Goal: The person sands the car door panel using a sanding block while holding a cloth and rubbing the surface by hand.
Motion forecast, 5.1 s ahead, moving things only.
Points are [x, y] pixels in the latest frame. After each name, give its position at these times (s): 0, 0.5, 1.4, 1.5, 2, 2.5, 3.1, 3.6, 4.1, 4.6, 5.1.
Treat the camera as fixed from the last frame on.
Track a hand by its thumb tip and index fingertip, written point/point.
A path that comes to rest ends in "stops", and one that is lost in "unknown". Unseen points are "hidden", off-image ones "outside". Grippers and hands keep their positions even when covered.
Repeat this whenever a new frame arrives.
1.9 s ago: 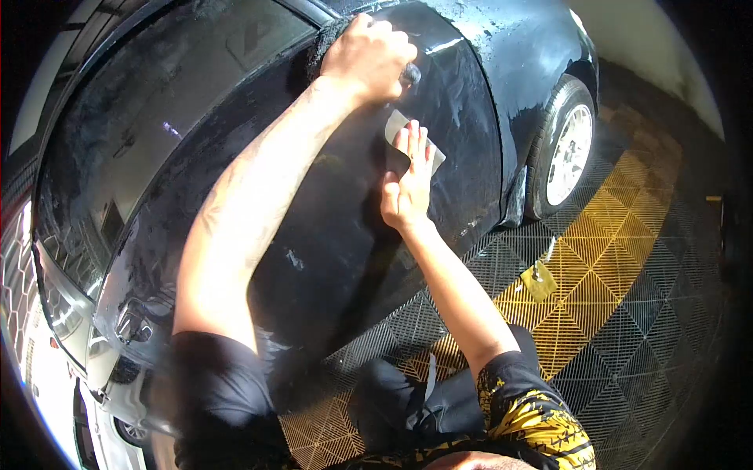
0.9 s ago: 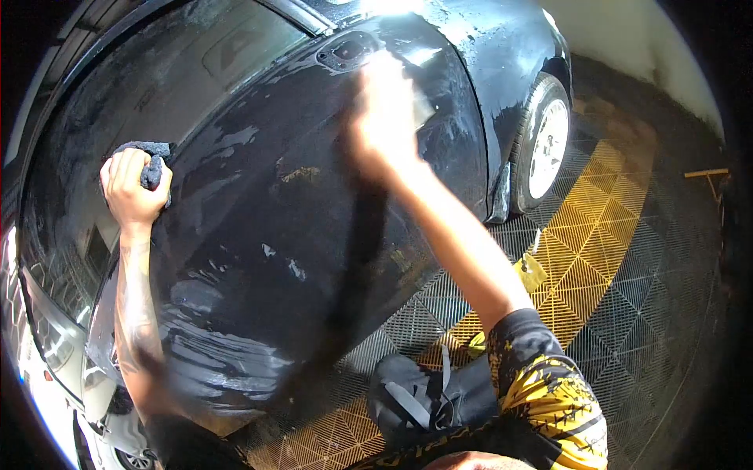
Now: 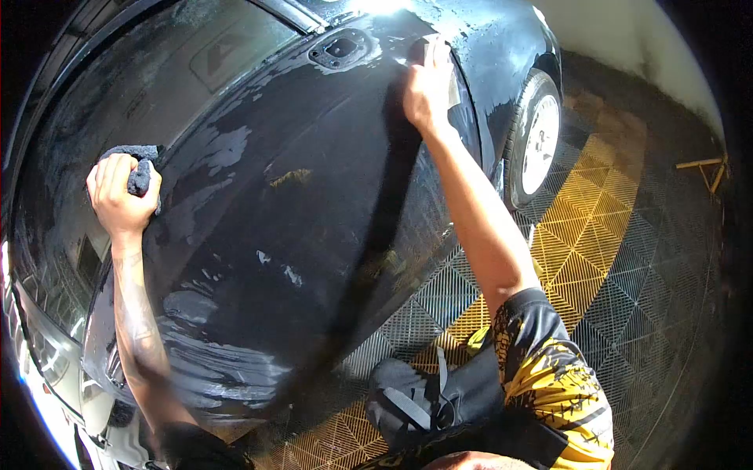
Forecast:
gray sandpaper sheet: [441, 73] [354, 139] [417, 175] [418, 176] [414, 171] [457, 117] [462, 123] [454, 123] [394, 150] [401, 124] [440, 119]
dark blue-gray cloth: [136, 170] [138, 170] [236, 130] [343, 95] [221, 201] [147, 218] [148, 215] [148, 212] [152, 212] [152, 210] [147, 208]
left hand: [147, 166]/[135, 167] [147, 165]/[134, 167] [261, 125]/[241, 104] [361, 93]/[349, 65] [232, 196]/[225, 177] [157, 214]/[142, 205] [155, 211]/[143, 203] [155, 208]/[142, 199] [154, 204]/[139, 196] [156, 201]/[142, 194] [157, 199]/[143, 194]
right hand: [398, 81]/[407, 50] [336, 154]/[340, 98] [381, 189]/[400, 145] [382, 192]/[401, 148] [379, 196]/[400, 150] [430, 123]/[452, 90] [436, 136]/[453, 102] [428, 135]/[443, 99] [379, 162]/[384, 118] [374, 138]/[383, 96] [403, 124]/[409, 90]

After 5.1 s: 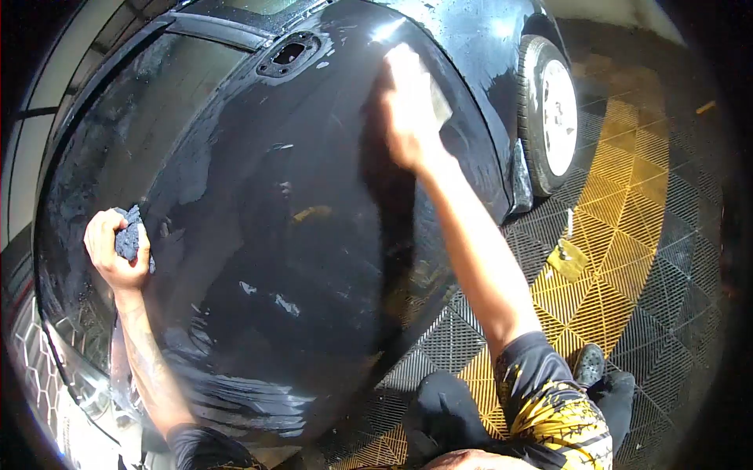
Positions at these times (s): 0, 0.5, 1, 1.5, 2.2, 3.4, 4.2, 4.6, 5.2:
gray sandpaper sheet: [424, 92] [437, 142] [458, 105] [475, 108] [466, 108] [477, 151] [489, 121] [489, 127] [477, 117]
dark blue-gray cloth: [128, 236] [126, 237] [188, 121] [234, 69] [238, 64] [243, 57] stops
left hand: [138, 227]/[123, 222] [134, 228]/[122, 222] [202, 112]/[189, 103] [249, 61]/[240, 49] [260, 55]/[245, 47] [263, 52]/[246, 43] [256, 59]/[246, 35] [258, 58]/[243, 36] [257, 52]/[241, 42]
right hand: [381, 105]/[381, 69] [403, 151]/[408, 105] [422, 112]/[429, 75] [463, 130]/[469, 97] [468, 137]/[466, 109] [476, 175]/[474, 158] [497, 151]/[488, 142] [488, 160]/[489, 148] [482, 144]/[473, 126]

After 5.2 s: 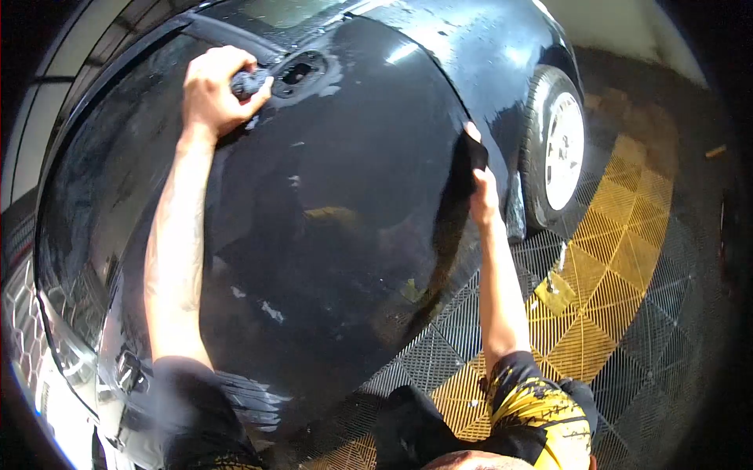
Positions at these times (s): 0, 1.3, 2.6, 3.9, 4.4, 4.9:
gray sandpaper sheet: [475, 150] [459, 206] [465, 236] [471, 248] [493, 237] [485, 265]
dark blue-gray cloth: [248, 85] [249, 84] [237, 80] [224, 78] [207, 71] [231, 76]
left hand: [262, 79]/[248, 68] [269, 78]/[253, 66] [252, 71]/[243, 62] [238, 74]/[233, 63] [209, 76]/[216, 60] [244, 74]/[236, 60]
right hand: [477, 177]/[471, 158] [446, 206]/[462, 175] [448, 226]/[478, 212] [469, 240]/[486, 233] [482, 240]/[494, 231] [484, 257]/[480, 249]

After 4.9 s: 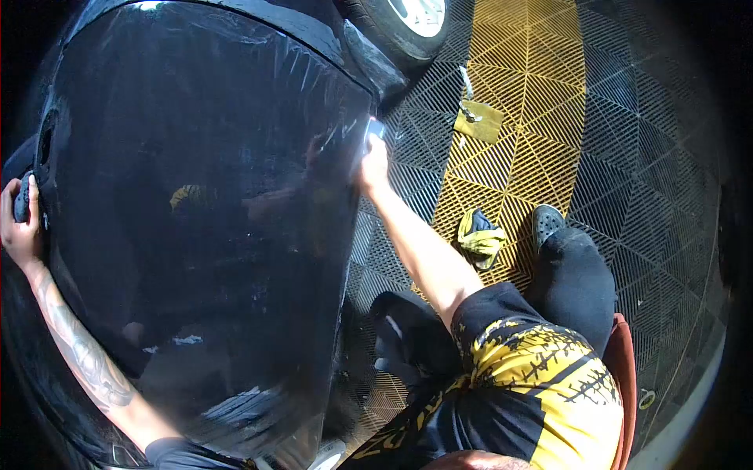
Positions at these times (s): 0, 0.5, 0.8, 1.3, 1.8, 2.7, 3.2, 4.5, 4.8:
gray sandpaper sheet: [372, 135] [374, 119] [374, 145] [376, 129] [343, 133] [334, 119] [350, 106] [248, 98] [259, 93]
dark blue-gray cloth: [23, 199] [23, 200] [24, 200] [20, 199] [24, 199] [32, 172] [28, 161] [24, 218] [25, 213]
left hand: [28, 185]/[18, 184] [35, 170]/[20, 184] [35, 172]/[19, 183] [26, 186]/[18, 183] [28, 184]/[20, 181] [36, 158]/[22, 162] unknown
right hand: [364, 128]/[357, 122] [363, 124]/[358, 122] [375, 136]/[364, 135] [371, 129]/[358, 121] [321, 137]/[341, 106] [307, 135]/[324, 95] [329, 105]/[352, 82] [232, 150]/[207, 93] [242, 133]/[226, 77]

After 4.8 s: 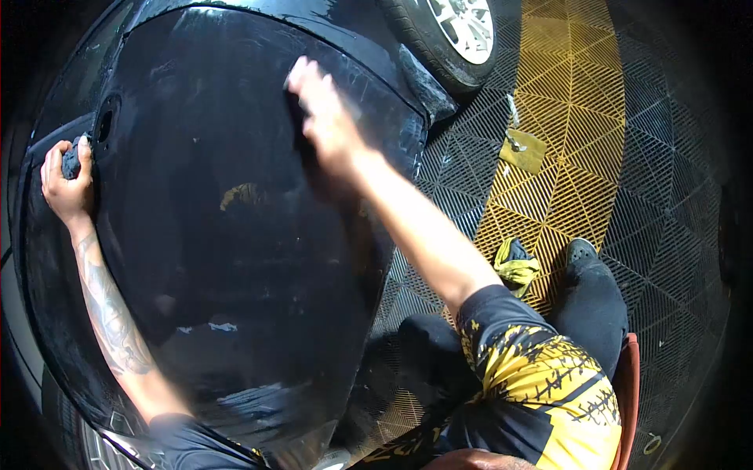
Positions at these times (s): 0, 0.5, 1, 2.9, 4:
gray sandpaper sheet: [322, 94] [361, 57] [489, 19] hidden hidden
left hand: [81, 142]/[69, 143] [81, 141]/[70, 144] [87, 152]/[70, 152] outside unknown
right hand: [303, 128]/[293, 76] [367, 86]/[361, 60] [515, 22]/[499, 7] unknown

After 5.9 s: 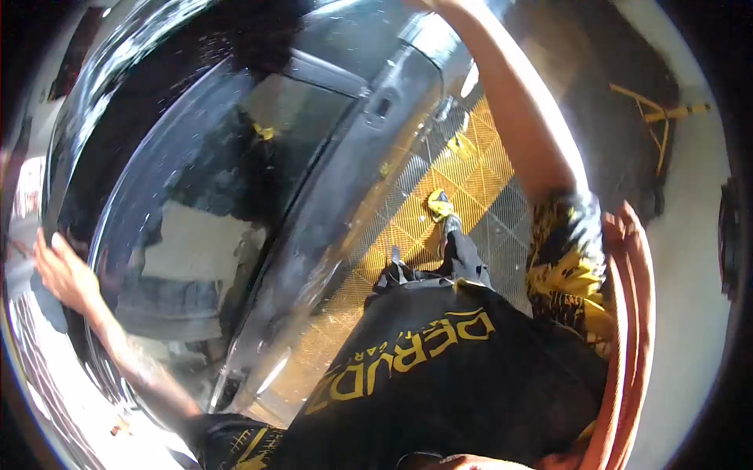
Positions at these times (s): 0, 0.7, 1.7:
right hand: outside [384, 194]/[388, 167] [438, 90]/[448, 78]

